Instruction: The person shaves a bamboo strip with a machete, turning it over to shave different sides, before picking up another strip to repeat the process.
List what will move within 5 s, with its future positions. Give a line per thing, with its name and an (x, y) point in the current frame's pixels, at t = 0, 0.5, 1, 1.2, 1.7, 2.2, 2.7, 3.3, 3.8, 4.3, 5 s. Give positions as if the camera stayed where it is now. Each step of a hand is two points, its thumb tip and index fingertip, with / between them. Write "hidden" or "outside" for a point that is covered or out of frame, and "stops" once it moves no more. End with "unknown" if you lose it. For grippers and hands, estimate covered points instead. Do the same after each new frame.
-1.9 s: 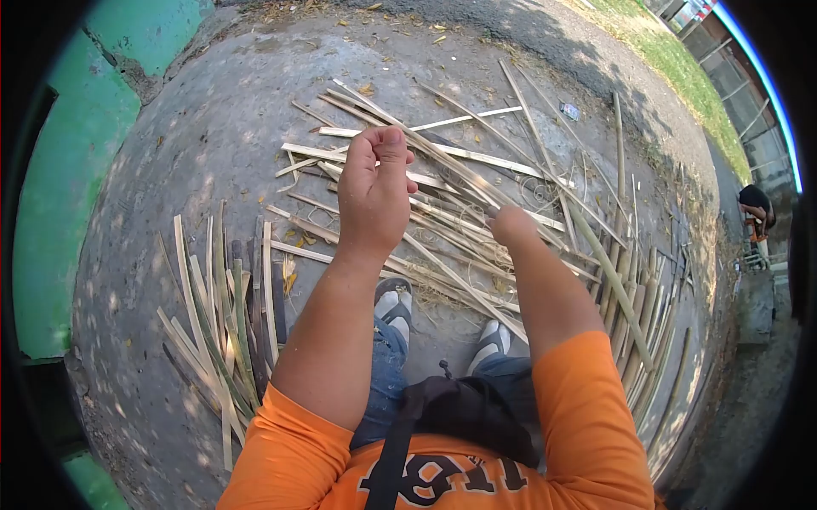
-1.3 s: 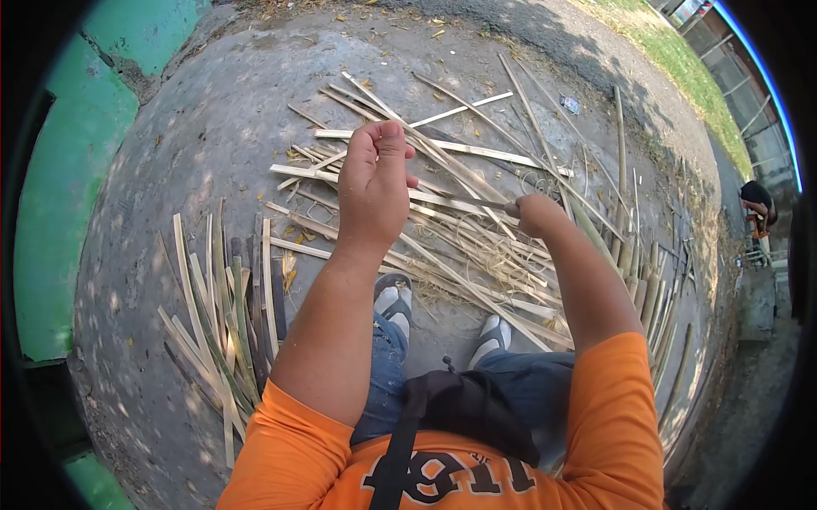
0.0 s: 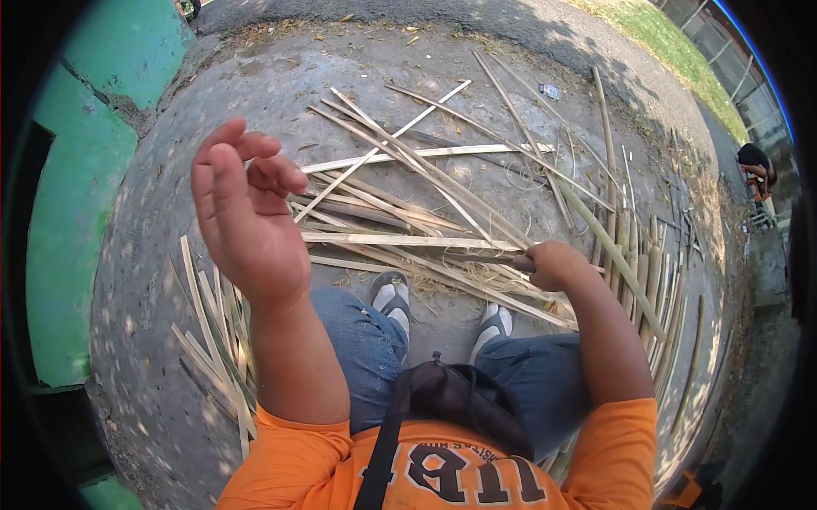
long flat bamboo strip: (415, 241) (415, 241) (407, 231) (404, 234) (389, 237) (360, 290) (300, 351) (320, 150) (586, 201) (581, 227) (558, 215)
machete with wooden handle: (492, 259) (499, 269) (498, 260) (498, 261) (493, 259) (563, 243) (630, 215) (731, 129) (331, 320) (326, 324) (322, 312)
left hand: (203, 158)/(243, 119) (324, 262)/(316, 244) (325, 250)/(325, 234) (324, 248)/(323, 239) (315, 262)/(310, 249) (229, 307)/(219, 303) (183, 380)/(174, 375) (259, 357)/(249, 355) (360, 336)/(345, 328) (391, 343)/(366, 337) (398, 334)/(381, 335)
right hand: (536, 265)/(533, 260) (544, 284)/(546, 274) (541, 267)/(544, 262) (541, 269)/(544, 262) (523, 263)/(538, 266) (589, 261)/(600, 261) (649, 268)/(657, 254) (666, 242)/(666, 222) (475, 327)/(486, 319) (475, 316)/(483, 310) (471, 313)/(478, 309)

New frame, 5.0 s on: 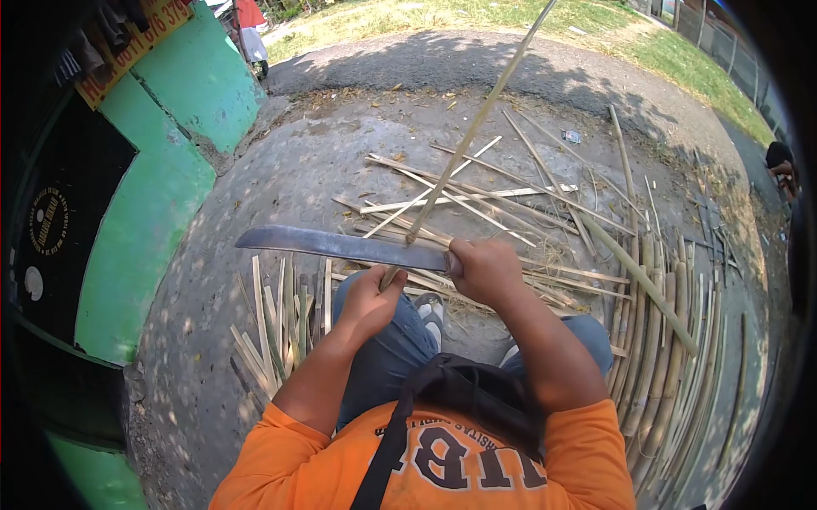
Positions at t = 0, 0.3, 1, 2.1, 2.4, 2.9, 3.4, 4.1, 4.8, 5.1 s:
long flat bamboo strip: (457, 157) (461, 164) (471, 172) (471, 176) (471, 179) (473, 174) (474, 176) stops
machete with wooden handle: (356, 249) (366, 234) (362, 252) (380, 230) (426, 179) (373, 242) (378, 235) (376, 240) (379, 229) (382, 227)
left hand: (404, 271)/(396, 282) (414, 281)/(396, 287) (426, 281)/(411, 279) (423, 295)/(410, 286) (420, 305)/(409, 297) (414, 301)/(398, 296) (418, 293)/(403, 288) (422, 287)/(409, 284) (420, 288)/(409, 284) (423, 295)/(412, 289)
right hand: (456, 262)/(460, 257) (464, 252)/(468, 248) (460, 266)/(461, 259) (466, 254)/(470, 249) (495, 232)/(502, 227) (467, 260)/(470, 256) (475, 255)/(475, 250) (468, 257)/(469, 251) (467, 255)/(471, 251) (471, 248)/(475, 245)

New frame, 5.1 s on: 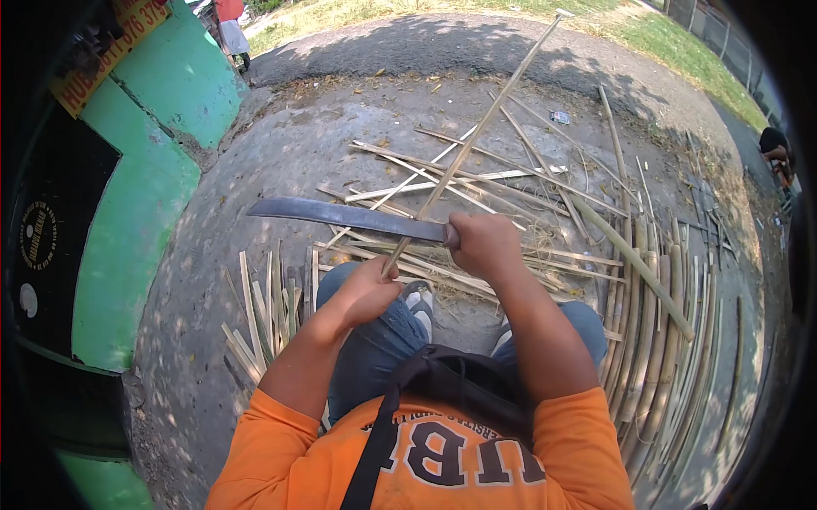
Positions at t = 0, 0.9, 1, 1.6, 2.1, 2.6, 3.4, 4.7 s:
long flat bamboo strip: (454, 166) (435, 170) (436, 172) (435, 186) (426, 181) (440, 195) (446, 207) (469, 191)
machete with wooden handle: (359, 218) (353, 200) (348, 209) (390, 162) (440, 120) (552, 123) (542, 149) (531, 150)
left hand: (405, 287)/(394, 281) (369, 304)/(359, 300) (365, 304)/(355, 300) (353, 322)/(346, 320) (347, 325)/(336, 322) (337, 318)/(324, 309) (331, 321)/(317, 312) (401, 305)/(388, 281)
right hand: (454, 236)/(458, 233) (452, 234)/(456, 232) (451, 234)/(455, 233) (474, 213)/(479, 212) (492, 199)/(499, 196) (513, 173)/(512, 162) (495, 191)/(491, 179) (460, 207)/(474, 219)

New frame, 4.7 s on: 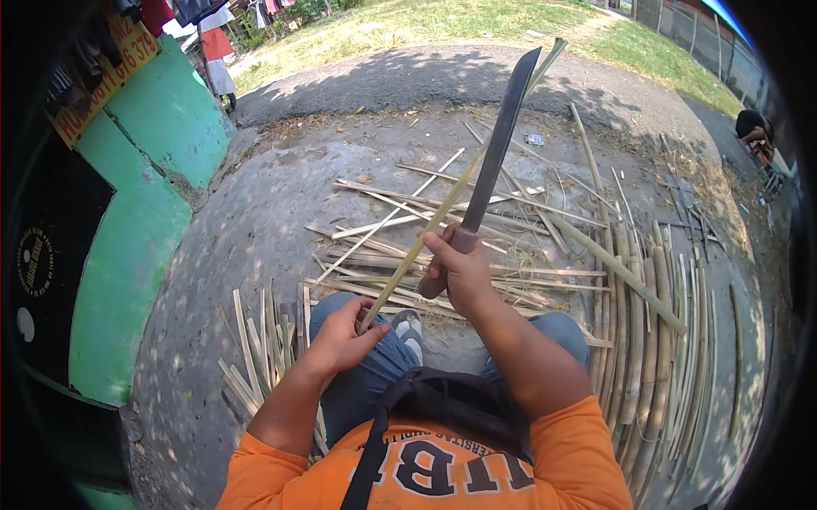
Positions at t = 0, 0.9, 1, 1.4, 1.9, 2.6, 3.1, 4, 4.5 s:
long flat bamboo strip: (437, 219) (400, 206) (400, 209) (400, 213) (398, 222) (388, 235) (393, 236) (394, 244) (382, 238)
machete with wooden handle: (488, 176) (330, 250) (329, 253) (323, 262) (323, 266) (324, 274) (316, 278) (324, 276) (339, 244)
left hand: (384, 327)/(372, 307) (369, 324)/(349, 321) (368, 324)/(350, 321) (365, 326)/(353, 321) (364, 335)/(354, 327) (364, 338)/(357, 324) stops
right hand: (428, 234)/(442, 244) (413, 275)/(417, 269) (415, 275)/(418, 270) (413, 274)/(416, 269) (412, 270)/(416, 267) (408, 280)/(410, 275) (403, 281)/(406, 277) (409, 271)/(414, 271) (420, 265)/(424, 263)

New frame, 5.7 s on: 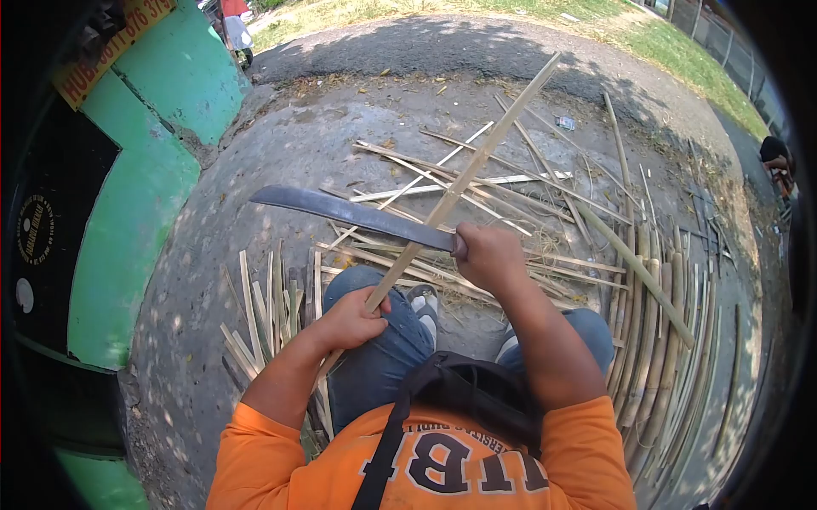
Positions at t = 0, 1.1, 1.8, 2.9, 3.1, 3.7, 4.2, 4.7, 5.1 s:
machete with wooden handle: (365, 217) (383, 198) (377, 210) (420, 184) (416, 184) (479, 139) (390, 221) (396, 194) (434, 162)
right hand: (461, 243)/(468, 240) (470, 238)/(475, 235) (469, 237)/(474, 236) (507, 218)/(511, 218) (504, 217)/(507, 217) (524, 208)/(527, 205) (485, 244)/(487, 238) (488, 236)/(490, 230) (505, 214)/(509, 212)

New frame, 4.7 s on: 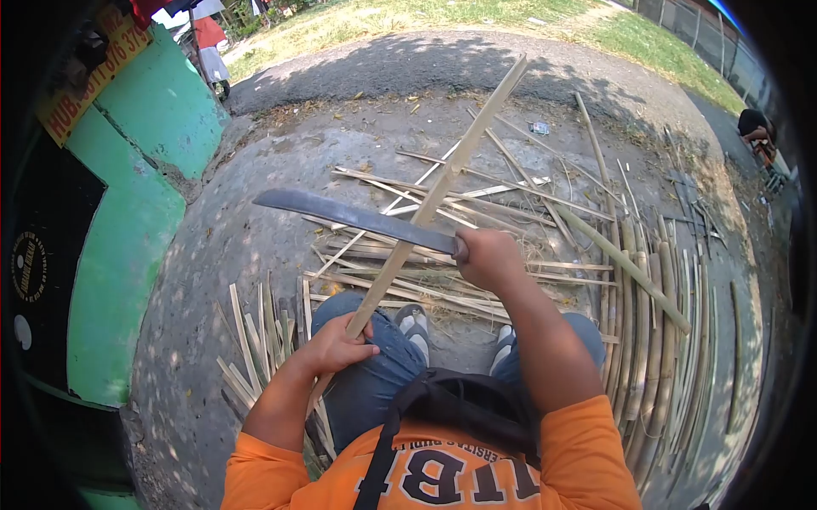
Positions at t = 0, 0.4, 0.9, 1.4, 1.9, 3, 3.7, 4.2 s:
long flat bamboo strip: (420, 219) (423, 228) (424, 227) (422, 224) (441, 222) (457, 235) (458, 236) (468, 239)
machete with wooden handle: (369, 221) (403, 186) (424, 168) (357, 264) (410, 188) (457, 159) (483, 147) (550, 118)
right hand: (462, 253)/(464, 247) (478, 229)/(482, 227) (488, 221)/(493, 219) (452, 262)/(454, 258) (493, 232)/(494, 231) (530, 211)/(531, 215) (543, 202)/(543, 206) (567, 197)/(570, 197)

